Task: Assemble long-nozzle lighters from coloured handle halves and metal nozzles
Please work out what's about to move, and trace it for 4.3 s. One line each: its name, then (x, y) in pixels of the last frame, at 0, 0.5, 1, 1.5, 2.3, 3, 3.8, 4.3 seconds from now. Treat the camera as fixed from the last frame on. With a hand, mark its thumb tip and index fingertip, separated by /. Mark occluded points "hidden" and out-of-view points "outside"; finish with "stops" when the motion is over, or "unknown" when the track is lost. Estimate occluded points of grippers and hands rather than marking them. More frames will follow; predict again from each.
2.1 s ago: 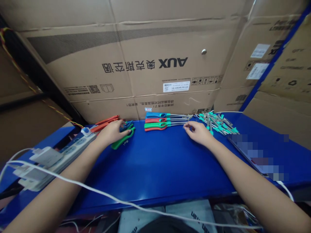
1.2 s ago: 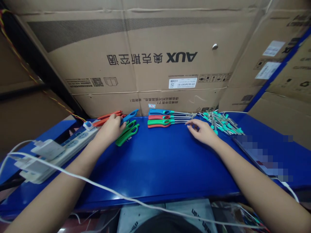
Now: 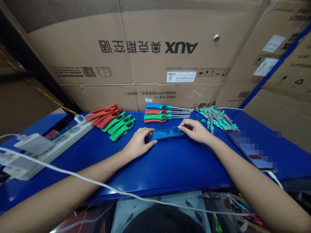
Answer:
blue handle half (base): (165, 138) (169, 145) stops
metal nozzle with green collar and wires: hidden hidden hidden hidden (215, 113) (209, 115) (205, 118) (204, 118)
left hand: (156, 141)/(156, 131) (158, 140)/(158, 134) (161, 150)/(162, 144) (159, 147)/(161, 143) (155, 146)/(157, 141) stops
right hand: (178, 127)/(180, 131) (180, 130)/(188, 134) (207, 123)/(210, 123) (205, 120)/(209, 122) (213, 107)/(216, 110) (205, 114)/(209, 113) (199, 117)/(203, 115) (201, 117)/(202, 114)

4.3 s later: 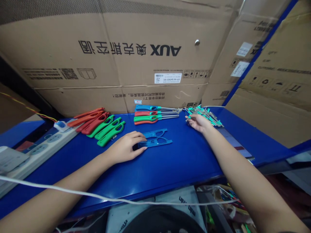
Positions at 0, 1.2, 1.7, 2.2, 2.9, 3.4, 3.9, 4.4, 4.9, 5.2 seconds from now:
metal nozzle with green collar and wires: (191, 117) (188, 110) (192, 112) (190, 113) (196, 108) (169, 115) (172, 136) (175, 138) stops
left hand: (146, 148)/(149, 143) (180, 136)/(182, 134) (186, 110)/(185, 109) (187, 107)/(185, 108) (190, 104)/(191, 99) (163, 118)/(162, 113) (154, 132)/(151, 130) (152, 140)/(154, 139) stops
right hand: (189, 117)/(190, 114) (184, 115)/(183, 110) (190, 106)/(190, 111) (186, 108)/(184, 111) (192, 103)/(192, 108) (178, 121)/(177, 126) (175, 139)/(172, 138) (176, 140)/(176, 139) stops

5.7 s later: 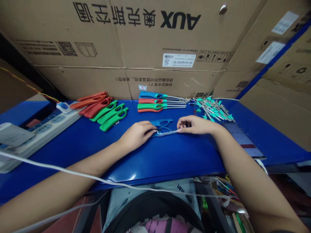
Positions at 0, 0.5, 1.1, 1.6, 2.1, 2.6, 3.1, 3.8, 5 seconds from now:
metal nozzle with green collar and wires: (177, 131) (176, 131) (176, 131) (175, 131) (176, 132) (172, 134) stops
left hand: (156, 131)/(158, 131) (156, 131)/(158, 131) (154, 134)/(156, 133) (155, 139)/(157, 131) (153, 138)/(157, 130) (161, 140)/(164, 131) (161, 140)/(164, 133) (157, 139)/(162, 132) (156, 139)/(163, 138)
right hand: (177, 132)/(178, 130) (175, 131)/(176, 130) (175, 132)/(176, 130) (175, 132)/(176, 130) (174, 132)/(176, 130) (168, 132)/(169, 133) (167, 132)/(168, 133) (168, 132)/(170, 131) (175, 134)/(168, 134)

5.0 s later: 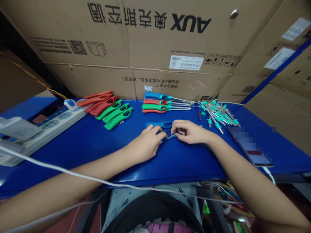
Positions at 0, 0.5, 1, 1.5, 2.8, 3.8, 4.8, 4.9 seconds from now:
metal nozzle with green collar and wires: (177, 135) (177, 135) (177, 135) (178, 134) (180, 135) (180, 134) (189, 134) (189, 134)
left hand: (161, 140)/(167, 139) (161, 141)/(167, 139) (161, 141)/(166, 139) (161, 141)/(167, 139) (159, 142)/(166, 140) (159, 145)/(165, 140) (151, 143)/(163, 137) (152, 141)/(163, 136)
right hand: (179, 136)/(173, 136) (180, 137)/(173, 137) (179, 138)/(171, 137) (174, 137)/(172, 137) (177, 137)/(174, 138) (178, 137)/(174, 138) (206, 116)/(203, 112) (204, 116)/(203, 113)

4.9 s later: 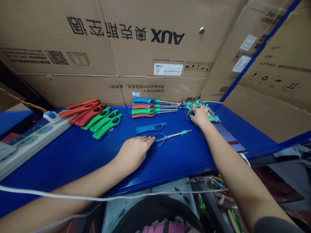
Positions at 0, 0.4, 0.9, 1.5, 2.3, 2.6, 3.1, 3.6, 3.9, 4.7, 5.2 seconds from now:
blue handle half (base): (157, 137) (156, 137) (156, 137) (156, 137) (156, 137) (156, 137) (153, 139) (151, 140) stops
small green plastic trigger: (190, 113) (191, 109) (177, 118) (182, 118) (179, 125) (174, 125) (158, 134) (155, 137) stops
left hand: (144, 145)/(155, 139) (150, 143)/(156, 136) (152, 139)/(156, 134) (150, 138)/(154, 134) (150, 138)/(151, 134) (151, 143)/(153, 135) (148, 144)/(153, 138) stops
right hand: (190, 116)/(189, 114) (190, 111)/(191, 110) (175, 122)/(174, 120) (182, 119)/(183, 118) (177, 129)/(183, 126) (176, 127)/(179, 127) (164, 135)/(163, 136) (160, 136)/(161, 139) stops

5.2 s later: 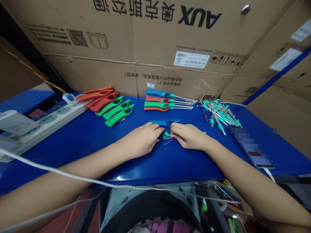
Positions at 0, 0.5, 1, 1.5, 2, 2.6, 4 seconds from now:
metal nozzle with green collar and wires: hidden hidden (182, 134) (183, 134) (184, 133) (192, 132) (192, 132)
right hand: (171, 136)/(172, 138) (172, 136)/(172, 140) (175, 140)/(172, 130) (177, 134)/(179, 133) (177, 135)/(178, 134) (180, 123)/(180, 123) (215, 111)/(215, 108)

